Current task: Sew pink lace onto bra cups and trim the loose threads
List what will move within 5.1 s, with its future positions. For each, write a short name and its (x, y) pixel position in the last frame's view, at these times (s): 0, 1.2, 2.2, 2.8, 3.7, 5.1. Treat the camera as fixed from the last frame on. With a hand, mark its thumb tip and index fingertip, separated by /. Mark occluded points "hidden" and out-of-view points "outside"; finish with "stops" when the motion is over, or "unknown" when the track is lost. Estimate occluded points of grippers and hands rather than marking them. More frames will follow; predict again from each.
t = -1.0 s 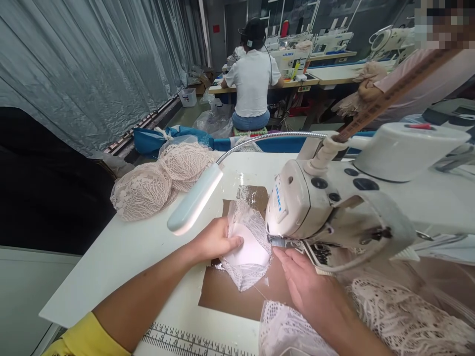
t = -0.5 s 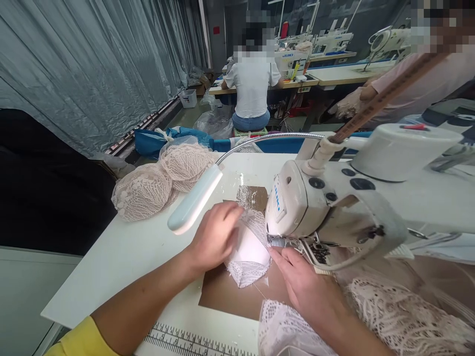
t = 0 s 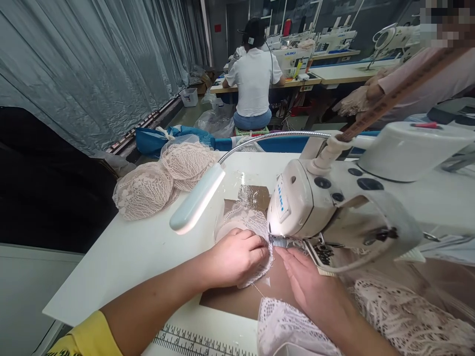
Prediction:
pink lace bra cup: (243, 243) (244, 235) (226, 281) (237, 312) (232, 321) (231, 324)
black thread snips: hidden hidden (310, 253) (288, 274) (293, 279) (333, 299)
left hand: (260, 262)/(269, 252) (259, 250)/(271, 243) (242, 268)/(242, 257) (252, 265)/(244, 271) (259, 286)/(259, 279) (229, 227)/(249, 251)
right hand: (293, 260)/(276, 249) (294, 266)/(271, 246) (325, 266)/(307, 257) (274, 279)/(268, 265) (283, 276)/(271, 261) (307, 300)/(304, 282)

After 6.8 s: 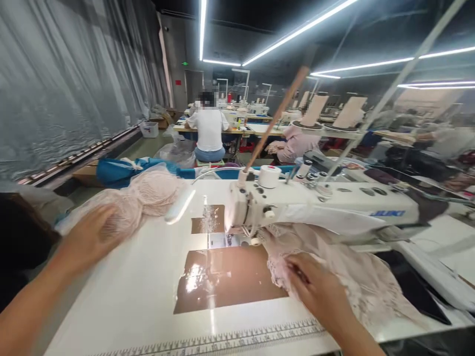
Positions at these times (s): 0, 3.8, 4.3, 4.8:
pink lace bra cup: hidden (176, 276) (172, 272) (192, 293)
pink lace bra cup: hidden outside outside (120, 313)
black thread snips: (298, 272) (213, 303) (211, 316) (250, 307)
left hand: (124, 233)/(123, 208) (210, 336)/(217, 311) outside/(217, 297) (166, 311)/(179, 268)
right hand: (291, 267)/(286, 265) (220, 304)/(211, 301) (209, 311)/(204, 313) unknown

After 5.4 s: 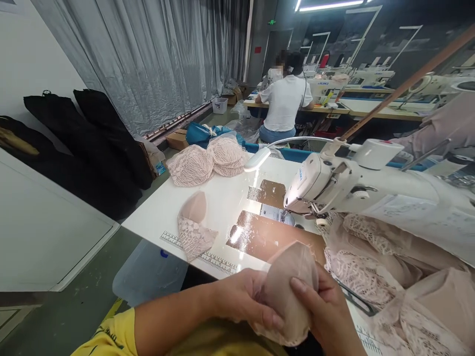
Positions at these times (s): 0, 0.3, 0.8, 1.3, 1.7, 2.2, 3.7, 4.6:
pink lace bra cup: (289, 292) (300, 310) (282, 318) (285, 319) (273, 302) (276, 285) (260, 293) (218, 216)
left hand: (287, 325)/(296, 313) (271, 283)/(270, 286) (263, 314)/(284, 296) (260, 323)/(272, 306) (276, 282)/(280, 289) (287, 301)/(292, 277) (274, 269)/(265, 269) (248, 200)/(241, 208)
right hand: (293, 277)/(290, 277) (308, 308)/(297, 288) (285, 309)/(280, 309) (287, 301)/(281, 271) (308, 282)/(290, 295) (291, 266)/(291, 279) (278, 263)/(276, 265) (310, 242)/(306, 244)

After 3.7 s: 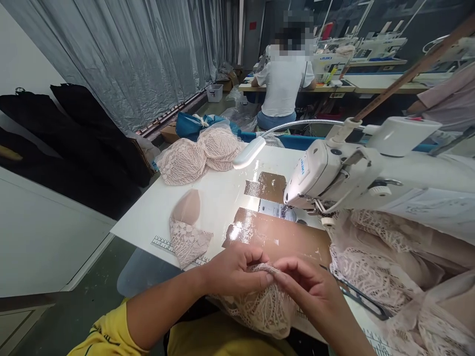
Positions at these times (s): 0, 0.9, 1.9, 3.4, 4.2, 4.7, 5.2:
pink lace bra cup: (260, 302) (211, 219) (256, 227) (238, 218) (234, 215) (180, 209) (180, 209)
pink lace bra cup: (189, 228) (189, 228) (189, 228) (188, 220) (271, 318) (279, 296) (286, 278)
left hand: (273, 279)/(264, 278) (243, 200)/(235, 209) (282, 221)/(284, 221) (181, 201)/(181, 202) (246, 247)/(248, 233) (211, 261)/(214, 224) (224, 265)/(233, 268)
right hand: (278, 272)/(276, 272) (315, 245)/(309, 245) (301, 236)/(282, 223) (291, 233)/(282, 224) (283, 289)/(276, 278) unknown

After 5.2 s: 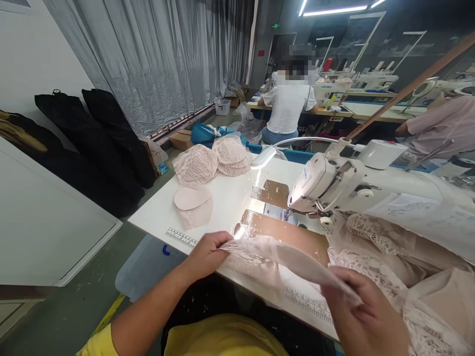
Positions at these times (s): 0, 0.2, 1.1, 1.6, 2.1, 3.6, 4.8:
pink lace bra cup: (289, 265) (274, 300) (281, 294) (270, 285) (260, 297) (249, 260) (263, 230)
left hand: (236, 252)/(242, 256) (263, 304)/(286, 271) (250, 265)/(260, 261) (269, 301)/(280, 278) (259, 299)/(260, 258) (249, 233)/(241, 242) (288, 231)/(281, 239)
right hand: (316, 281)/(317, 275) (275, 284)/(270, 288) (294, 272)/(285, 267) (282, 272)/(280, 272) (271, 285)/(267, 285) (291, 241)/(285, 242) (301, 244)/(283, 237)

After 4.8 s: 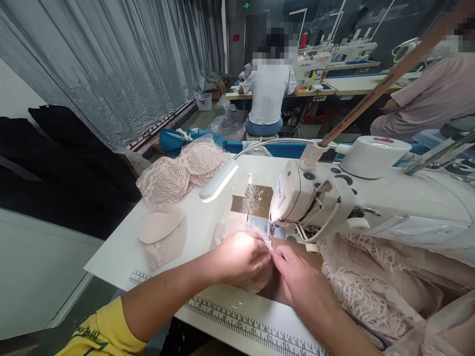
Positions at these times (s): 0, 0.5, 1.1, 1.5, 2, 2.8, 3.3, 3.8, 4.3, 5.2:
pink lace bra cup: (243, 255) (243, 236) (244, 228) (243, 225) (244, 280) (243, 273) (251, 279) (245, 259) (240, 250) (239, 251)
left hand: (270, 259)/(264, 269) (264, 244)/(270, 235) (263, 239)/(270, 227) (251, 234)/(261, 224) (247, 251)/(259, 248) (239, 216)/(235, 215) (263, 259)/(272, 245) (259, 246)/(271, 233) (257, 259)/(257, 255) (260, 269)/(261, 268)
right hand: (289, 266)/(269, 257) (290, 261)/(270, 242) (293, 263)/(271, 245) (268, 273)/(253, 267) (287, 266)/(271, 257) (286, 265)/(268, 254) (290, 259)/(274, 249) (287, 253)/(273, 240) (295, 258)/(279, 247) (294, 294)/(267, 275)

